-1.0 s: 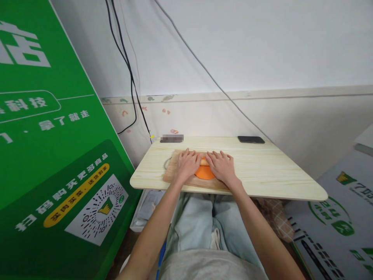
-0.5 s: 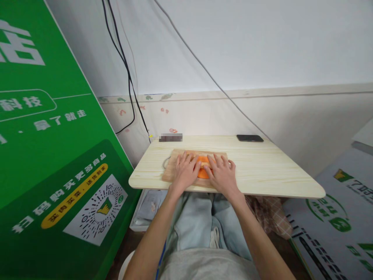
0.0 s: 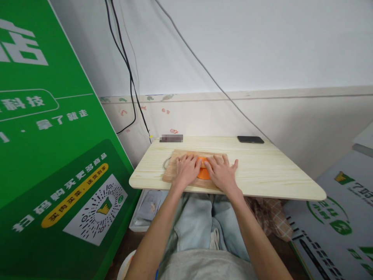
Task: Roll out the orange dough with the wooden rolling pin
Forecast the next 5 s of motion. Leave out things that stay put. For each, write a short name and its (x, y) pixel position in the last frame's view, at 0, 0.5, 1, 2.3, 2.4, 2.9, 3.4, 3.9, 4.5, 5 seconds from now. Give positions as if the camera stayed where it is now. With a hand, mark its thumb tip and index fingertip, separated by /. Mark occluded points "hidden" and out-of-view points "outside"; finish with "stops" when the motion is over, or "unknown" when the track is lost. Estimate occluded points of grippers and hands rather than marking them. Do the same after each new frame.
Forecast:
left hand: (199, 159)/(200, 159) (199, 163)/(199, 158) (199, 153)/(199, 156) (199, 166)/(198, 159) (199, 164)/(199, 158) (198, 159)/(198, 155) (199, 158)/(199, 156) (202, 166)/(200, 159) (199, 167)/(201, 161) (200, 162)/(202, 159)
right hand: (206, 162)/(206, 158) (206, 167)/(206, 159) (206, 155)/(206, 156) (210, 171)/(209, 161) (210, 168)/(209, 159) (209, 163)/(209, 156) (208, 161)/(208, 155) (208, 166)/(208, 157) (211, 170)/(209, 160) (211, 164)/(208, 158)

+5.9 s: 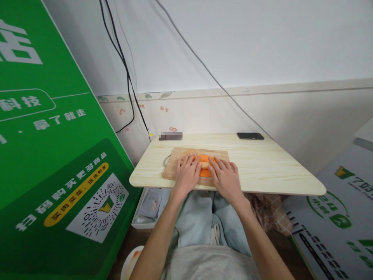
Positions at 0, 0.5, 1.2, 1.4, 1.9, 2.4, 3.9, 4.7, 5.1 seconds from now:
wooden rolling pin: (205, 165) (205, 162) (205, 163) (204, 166) (205, 162) (205, 157) (205, 159) (205, 164) (205, 157)
left hand: (199, 163)/(200, 157) (200, 156)/(200, 154) (200, 157)/(199, 153) (200, 165)/(199, 158) (201, 158)/(200, 154) (201, 149)/(200, 148) (200, 154)/(200, 152) (200, 161)/(200, 155) (203, 151)/(200, 151)
right hand: (211, 166)/(208, 158) (209, 158)/(208, 154) (209, 159)/(208, 155) (210, 168)/(209, 159) (208, 160)/(209, 155) (208, 150)/(208, 149) (208, 154)/(207, 152) (210, 164)/(209, 155) (208, 149)/(207, 146)

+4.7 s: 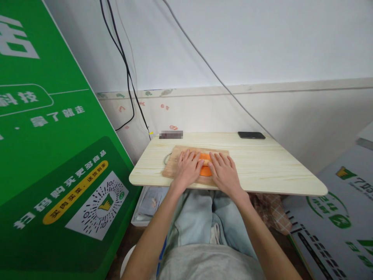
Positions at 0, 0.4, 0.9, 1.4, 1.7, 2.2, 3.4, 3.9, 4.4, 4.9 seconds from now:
left hand: (201, 160)/(201, 153) (204, 150)/(201, 150) (207, 173)/(203, 160) (204, 157)/(202, 153) (203, 161)/(202, 156) (203, 157)/(202, 154) (203, 166)/(201, 159) (203, 147)/(198, 147) (203, 170)/(197, 159) (202, 153)/(198, 151)
right hand: (210, 162)/(210, 153) (208, 148)/(208, 144) (216, 172)/(215, 159) (211, 157)/(212, 151) (213, 163)/(212, 155) (214, 158)/(212, 153) (218, 168)/(215, 159) (212, 148)/(213, 146) (220, 174)/(218, 160) (215, 154)/(214, 149)

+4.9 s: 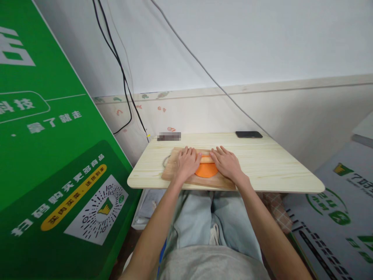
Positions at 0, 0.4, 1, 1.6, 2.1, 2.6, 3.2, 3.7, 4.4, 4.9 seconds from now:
wooden rolling pin: (206, 159) (207, 162) (208, 169) (208, 171) (208, 165) (208, 167) (209, 173) (209, 174) (209, 173) (209, 169)
left hand: (199, 154)/(196, 152) (200, 156)/(197, 152) (200, 167)/(200, 160) (203, 176)/(202, 163) (201, 162)/(201, 158) (201, 164)/(203, 160) (200, 177)/(203, 166) (200, 175)/(203, 166) (199, 175)/(201, 166) (202, 167)/(203, 161)
right hand: (212, 154)/(212, 150) (213, 156)/(213, 152) (218, 170)/(216, 159) (221, 177)/(217, 165) (217, 163)/(215, 158) (217, 168)/(215, 159) (220, 180)/(218, 167) (220, 178)/(217, 167) (220, 177)/(216, 167) (217, 168)/(214, 163)

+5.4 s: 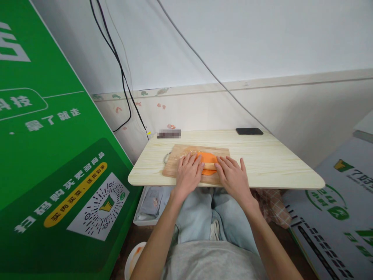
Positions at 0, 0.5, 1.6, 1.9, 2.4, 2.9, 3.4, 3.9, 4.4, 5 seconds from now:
left hand: (201, 163)/(203, 157) (201, 176)/(202, 164) (202, 165)/(201, 157) (200, 172)/(201, 162) (200, 169)/(201, 162) (202, 160)/(201, 155) (200, 172)/(201, 161) (200, 171)/(201, 163) (201, 168)/(201, 159) (201, 166)/(201, 157)
right hand: (218, 165)/(215, 157) (220, 178)/(217, 165) (218, 166)/(214, 158) (219, 177)/(215, 163) (219, 174)/(216, 162) (218, 161)/(214, 158) (219, 176)/(216, 164) (219, 174)/(217, 163) (217, 169)/(215, 160) (216, 168)/(215, 160)

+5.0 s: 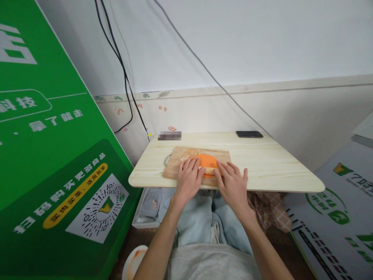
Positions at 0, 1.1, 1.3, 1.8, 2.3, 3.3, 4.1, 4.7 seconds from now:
wooden rolling pin: (208, 170) (208, 173) (209, 169) (208, 174) (208, 174) (209, 166) (207, 152) (207, 163)
left hand: (201, 168)/(202, 160) (200, 174)/(201, 164) (201, 166)/(201, 159) (200, 176)/(201, 165) (200, 174)/(201, 164) (202, 161)/(200, 155) (201, 137)/(199, 138) (198, 156)/(196, 151)
right hand: (216, 170)/(215, 162) (217, 175)/(216, 166) (217, 167)/(215, 161) (219, 176)/(216, 166) (219, 175)/(215, 165) (216, 161)/(212, 156) (212, 140)/(213, 143) (215, 158)/(215, 152)

